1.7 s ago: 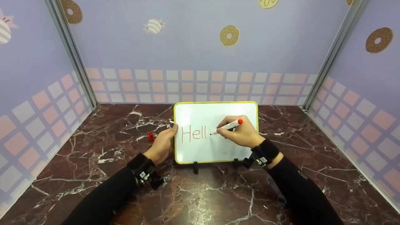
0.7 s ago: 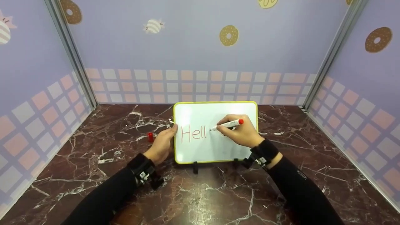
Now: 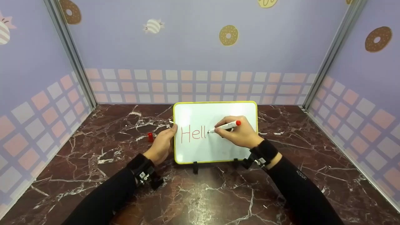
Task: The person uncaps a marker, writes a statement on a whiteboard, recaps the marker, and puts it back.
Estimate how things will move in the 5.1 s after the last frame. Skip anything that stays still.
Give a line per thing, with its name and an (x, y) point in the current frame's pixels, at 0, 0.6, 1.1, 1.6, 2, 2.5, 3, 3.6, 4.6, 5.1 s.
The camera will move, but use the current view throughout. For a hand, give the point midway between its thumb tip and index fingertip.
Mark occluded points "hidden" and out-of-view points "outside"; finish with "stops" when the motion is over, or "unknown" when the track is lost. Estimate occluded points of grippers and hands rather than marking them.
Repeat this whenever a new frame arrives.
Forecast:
white marker with red end: (226, 127) (225, 128) (226, 127) (228, 125) (228, 124) (227, 124) (227, 125) (236, 125) stops
right hand: (213, 127) (213, 129) (215, 128) (217, 126) (217, 124) (215, 124) (215, 124) (224, 124) stops

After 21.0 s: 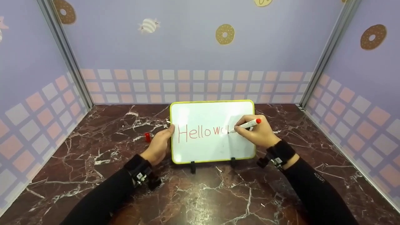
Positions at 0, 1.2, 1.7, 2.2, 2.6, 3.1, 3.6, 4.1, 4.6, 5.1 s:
right hand: (233, 126) (235, 122) (236, 121) (237, 120) (238, 119) (239, 119) (239, 120) (239, 120) (238, 122) (238, 124)

